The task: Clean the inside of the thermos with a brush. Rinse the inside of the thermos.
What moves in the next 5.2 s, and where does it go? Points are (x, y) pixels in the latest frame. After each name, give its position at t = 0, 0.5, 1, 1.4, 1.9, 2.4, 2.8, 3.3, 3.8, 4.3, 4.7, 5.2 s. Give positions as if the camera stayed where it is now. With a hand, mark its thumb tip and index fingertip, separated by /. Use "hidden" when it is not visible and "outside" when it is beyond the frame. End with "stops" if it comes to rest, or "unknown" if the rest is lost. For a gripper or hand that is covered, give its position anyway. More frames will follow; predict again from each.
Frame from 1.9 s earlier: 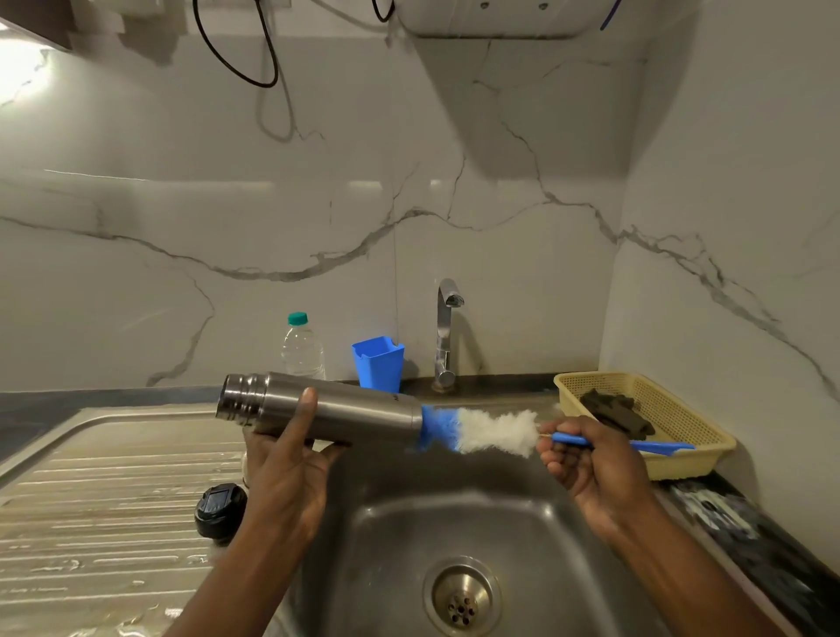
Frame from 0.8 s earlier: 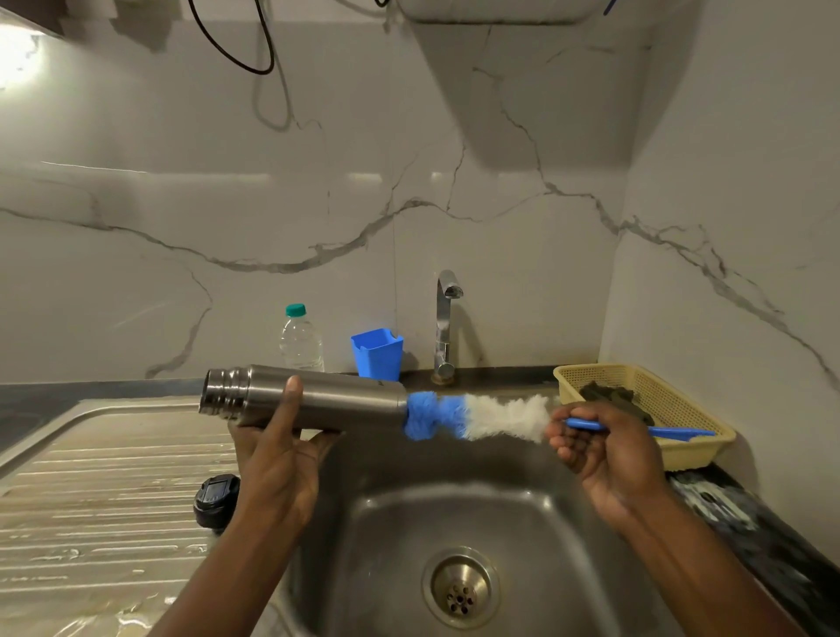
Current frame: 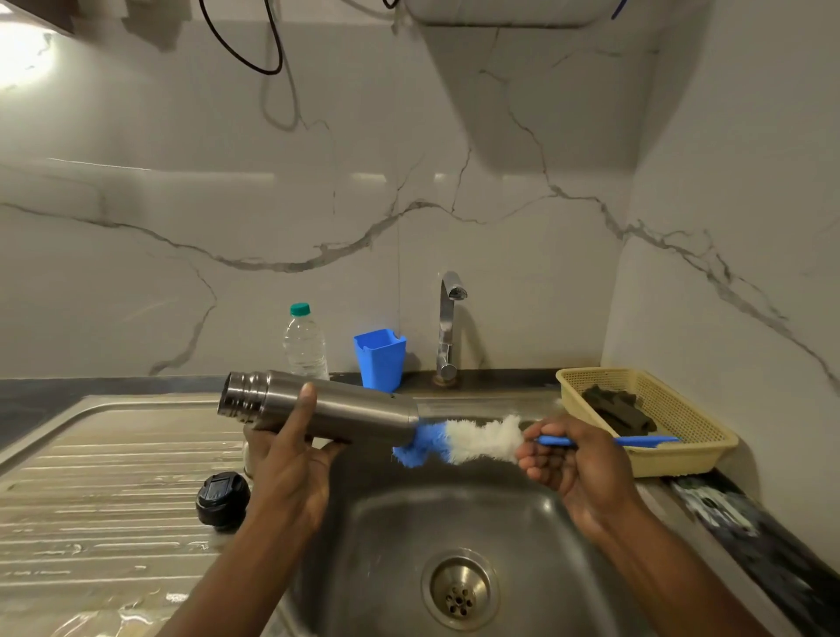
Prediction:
stainless steel thermos: (324, 408) (315, 405) (325, 409) (320, 404) (339, 413) (361, 420) (358, 422) (359, 421) (361, 423) (377, 429) (415, 452) (476, 449)
blue and white bottle brush: (512, 440) (532, 425) (520, 435) (530, 429) (561, 418) (455, 277) (385, 280) (388, 312) stops
left hand: (311, 394)/(293, 389) (306, 390)/(287, 386) (315, 393)/(301, 388) (309, 390)/(289, 386) (333, 396)/(310, 393) (358, 408)/(335, 395) (356, 404)/(329, 398) (358, 404)/(324, 392) (357, 404)/(328, 393) (369, 409)/(341, 394) (423, 442)/(404, 407) (440, 367)/(433, 355)
right hand: (547, 425)/(526, 436) (573, 414)/(553, 422) (559, 421)/(539, 431) (570, 416)/(551, 425) (604, 412)/(583, 419) (472, 250)/(453, 267) (383, 245)/(382, 256) (382, 282)/(385, 291) (393, 257)/(402, 244) (428, 397)/(429, 374) (396, 484)/(406, 427) (449, 447)/(474, 427)

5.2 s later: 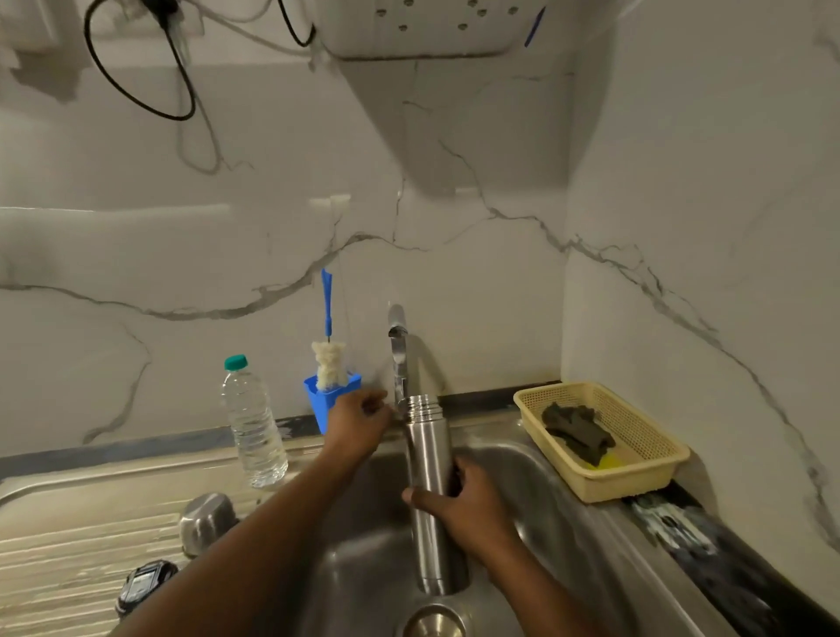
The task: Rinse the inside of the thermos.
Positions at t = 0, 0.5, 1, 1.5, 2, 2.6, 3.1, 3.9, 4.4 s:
stainless steel thermos: (432, 493) (432, 492) (424, 499) (415, 508) (407, 504) (414, 480) (396, 440) (378, 426) (380, 434)
left hand: (391, 406)/(385, 392) (394, 387)/(399, 404) (407, 404)/(415, 423) (414, 410)/(413, 427) (412, 407)/(413, 420) (414, 393)/(401, 407) (365, 378)/(355, 385) (397, 417)/(349, 396) (402, 427)/(362, 403)
right hand: (402, 497)/(430, 467) (404, 488)/(429, 464) (395, 496)/(418, 473) (389, 503)/(406, 480) (391, 488)/(398, 480) (402, 463)/(411, 440) (415, 492)/(430, 467) (436, 458)/(428, 453) (438, 463)/(423, 471)

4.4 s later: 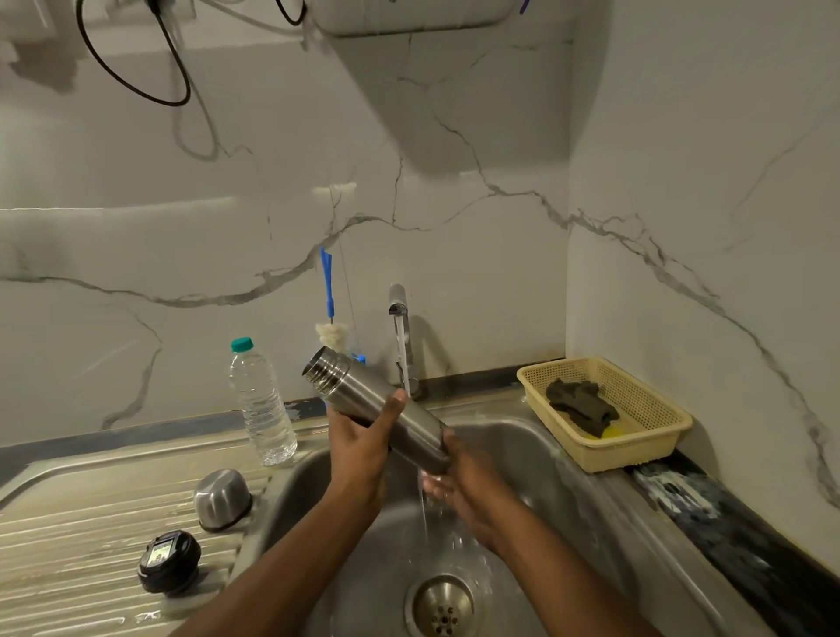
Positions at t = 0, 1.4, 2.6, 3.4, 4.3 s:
stainless steel thermos: (383, 410) (427, 482) (427, 478) (424, 473) (467, 476)
left hand: (405, 402)/(365, 381) (406, 374)/(419, 403) (367, 429)/(377, 432) (364, 443)/(373, 441) (337, 450)/(340, 448)
right hand: (442, 437)/(427, 446) (396, 516)/(423, 451) (406, 509)/(425, 457) (397, 489)/(420, 457) (464, 494)/(435, 434)

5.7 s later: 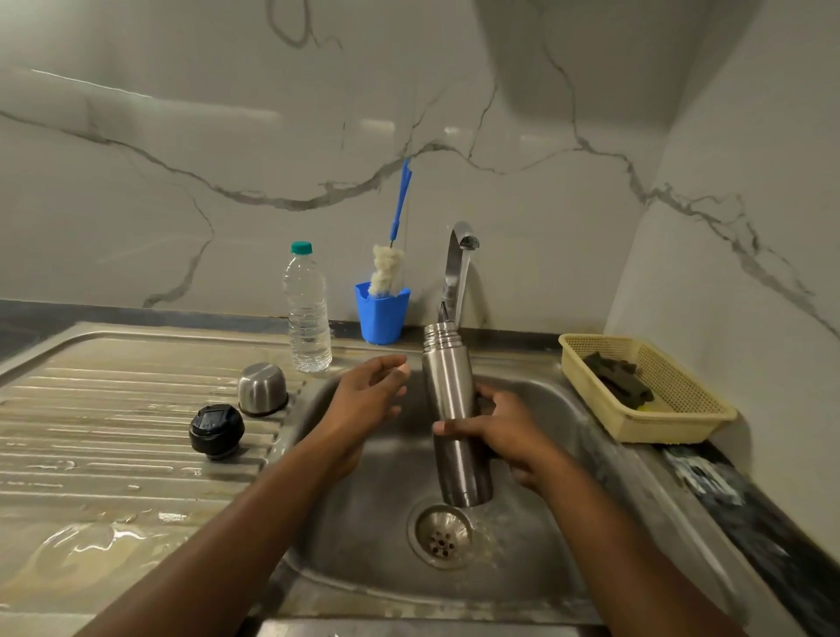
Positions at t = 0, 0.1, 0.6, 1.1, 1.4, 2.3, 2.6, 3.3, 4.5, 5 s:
stainless steel thermos: (454, 412) (458, 409) (460, 401) (437, 383) (421, 386) (477, 381) (476, 386) (468, 395) (322, 316) (87, 318)
left hand: (403, 368)/(403, 356) (416, 365)/(420, 353) (460, 320)/(459, 340) (426, 318)/(404, 332) (390, 326)/(370, 340) (410, 393)/(413, 444) (408, 330)/(411, 335) (435, 317)/(448, 308) (345, 341)/(315, 300) (127, 339)/(79, 301)
right hand: (431, 428)/(453, 386) (435, 424)/(455, 385) (441, 413)/(452, 379) (450, 381)/(455, 404) (470, 379)/(461, 412) (509, 344)/(530, 335) (521, 342)/(535, 339) (508, 349)/(525, 348) (466, 364)/(440, 387) (393, 440)/(387, 438)

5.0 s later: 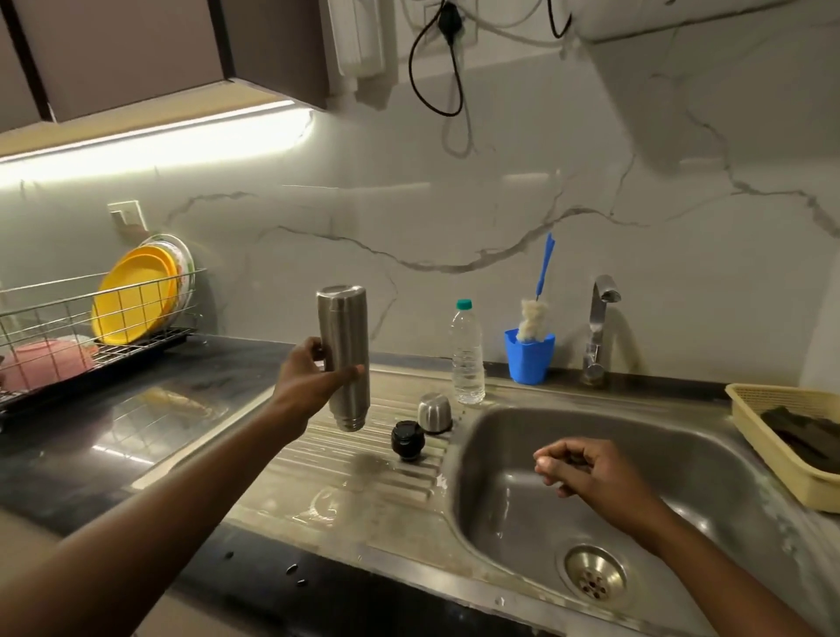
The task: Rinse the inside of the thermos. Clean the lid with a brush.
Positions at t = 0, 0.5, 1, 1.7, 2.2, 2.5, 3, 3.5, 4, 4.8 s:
stainless steel thermos: (344, 356) (328, 377) stops
blue and white bottle brush: (535, 307) (535, 307) (535, 307) (535, 307) (535, 307) (535, 307) (535, 307) (535, 291) (549, 262) (612, 333)
black thermos lid: (408, 439) (408, 439) (408, 439) (407, 437) (509, 400) (524, 413) (510, 403) (510, 404) (509, 405) (502, 396)
left hand: (365, 370)/(339, 345) (347, 385)/(319, 366) (346, 387)/(319, 369) (432, 450)/(402, 412) (531, 411)/(512, 383) (544, 426)/(521, 392) (528, 413)/(505, 388) (526, 415)/(506, 392) (526, 413)/(505, 390) (519, 402)/(501, 378)
right hand: (542, 463)/(537, 461) (546, 464)/(539, 459) (546, 464)/(539, 459) (545, 464)/(538, 460) (560, 451)/(555, 447) (569, 446)/(564, 442) (514, 293)/(548, 286) (535, 269)/(544, 278) (559, 241)/(563, 257) (641, 325)/(624, 329)

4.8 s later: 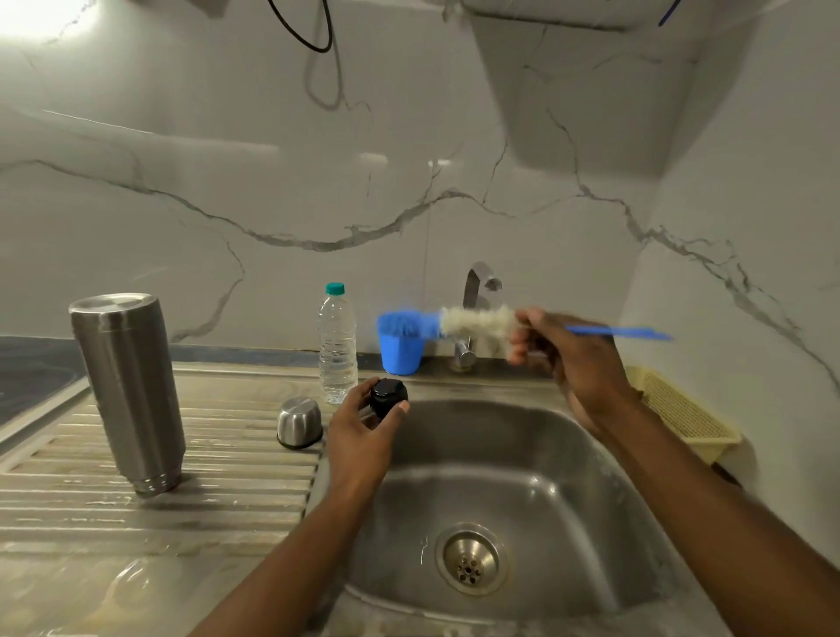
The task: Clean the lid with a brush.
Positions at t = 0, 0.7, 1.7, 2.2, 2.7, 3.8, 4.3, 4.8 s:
blue and white bottle brush: (503, 323) (512, 401) (518, 408) (519, 402) (511, 403) (525, 403) (514, 404) (523, 401)
black thermos lid: (387, 397) (393, 403) (391, 410) (392, 407) (401, 408) (380, 401) (395, 405) (384, 396)
left hand: (406, 402)/(386, 376) (413, 415)/(397, 382) (410, 417)/(396, 396) (391, 402)/(394, 400) (396, 404)/(403, 402) (382, 396)/(385, 392) (393, 402)/(396, 393) (379, 394)/(387, 386)
right hand: (533, 316)/(515, 319) (550, 395)/(526, 390) (552, 402)/(527, 396) (556, 399)/(531, 394) (545, 403)/(522, 398) (559, 397)/(537, 397) (547, 403)/(524, 402) (553, 399)/(532, 397)

